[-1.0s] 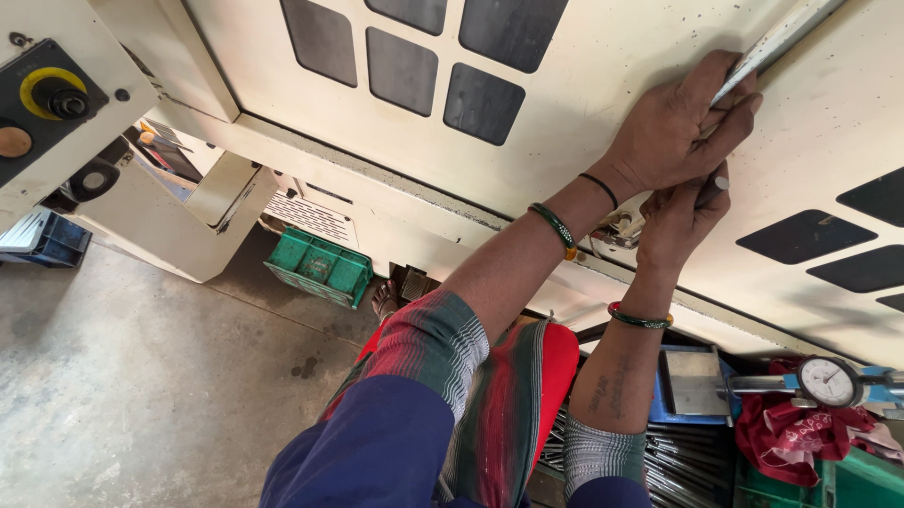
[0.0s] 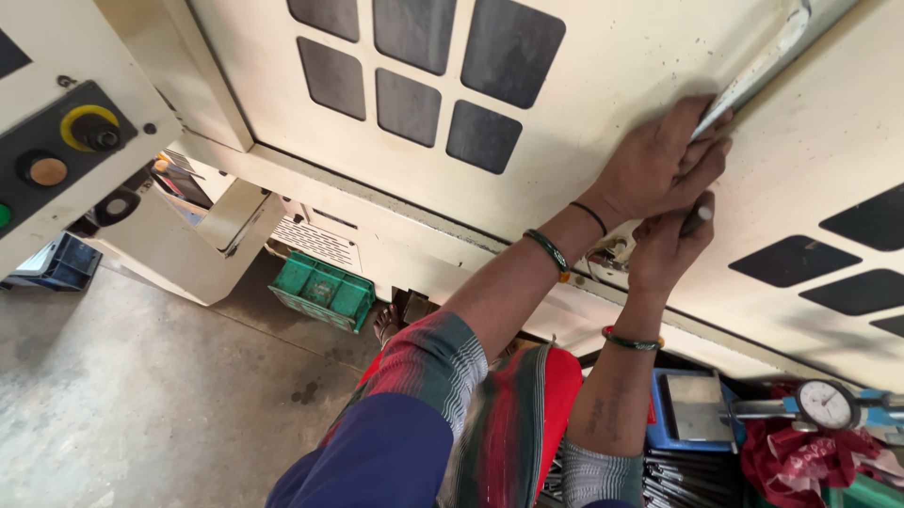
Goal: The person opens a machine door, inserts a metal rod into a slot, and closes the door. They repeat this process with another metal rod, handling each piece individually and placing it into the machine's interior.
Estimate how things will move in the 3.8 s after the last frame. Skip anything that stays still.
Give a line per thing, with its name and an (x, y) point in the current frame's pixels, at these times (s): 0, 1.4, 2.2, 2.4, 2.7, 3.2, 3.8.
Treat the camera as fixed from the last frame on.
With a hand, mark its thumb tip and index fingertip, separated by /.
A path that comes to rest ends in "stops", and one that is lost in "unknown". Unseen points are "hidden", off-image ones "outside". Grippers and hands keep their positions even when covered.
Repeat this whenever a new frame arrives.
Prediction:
slim metal rod: (698, 217) (658, 250) stops
left hand: (724, 151)/(716, 104) (709, 159)/(717, 99) (711, 159)/(720, 98) (710, 159)/(719, 99) (710, 158)/(715, 102) (710, 163)/(718, 99) (726, 158)/(718, 101)
right hand: (686, 190)/(673, 192) (655, 228)/(634, 243) (654, 229)/(633, 244) (654, 230)/(633, 246) (654, 230)/(632, 245) (653, 230)/(631, 247) (652, 229)/(635, 238)

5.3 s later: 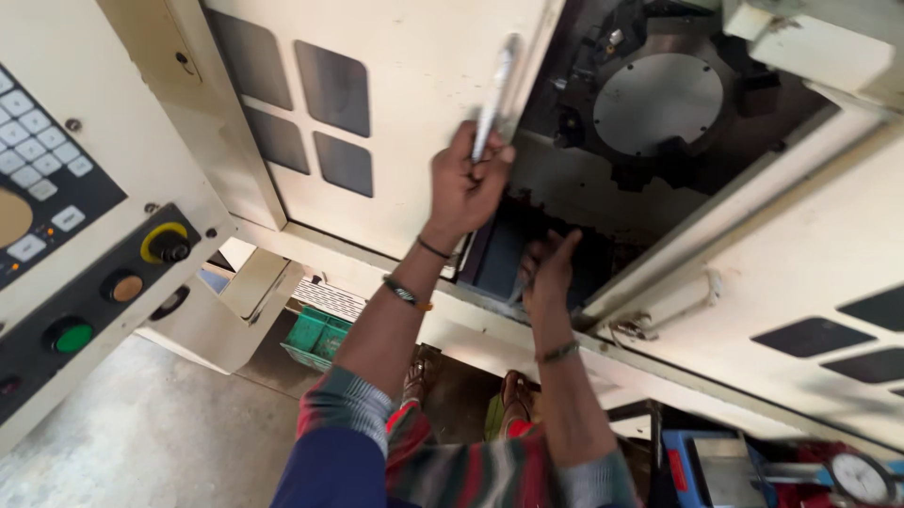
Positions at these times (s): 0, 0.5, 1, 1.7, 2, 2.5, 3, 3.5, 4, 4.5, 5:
cream sliding machine door with windows: (395, 134) (287, 61) (222, 23) (213, 19) (214, 20) (215, 27) (214, 31) (219, 35) (211, 63) (256, 112) (274, 132)
slim metal rod: (524, 282) (487, 143) (464, 125) (490, 108) (484, 107) (458, 106) (442, 131) (442, 138) (441, 154) (321, 233) (80, 390)
left hand: (507, 151)/(496, 149) (365, 98)/(343, 84) (258, 54)/(235, 51) (235, 38)/(220, 47) (238, 38)/(221, 47) (238, 40)/(220, 42) (230, 43)/(214, 48) (234, 46)/(219, 52) (242, 55)/(225, 57) (281, 70)/(274, 67) (368, 109)/(361, 106)
right hand: (569, 240)/(545, 237) (504, 129)/(511, 124) (472, 67)/(485, 101) (502, 86)/(517, 85) (496, 82)/(511, 79) (468, 70)/(494, 77) (444, 92)/(474, 74) (444, 96)/(474, 78) (420, 114)/(426, 103) (252, 327)/(234, 303) (94, 386)/(5, 342)

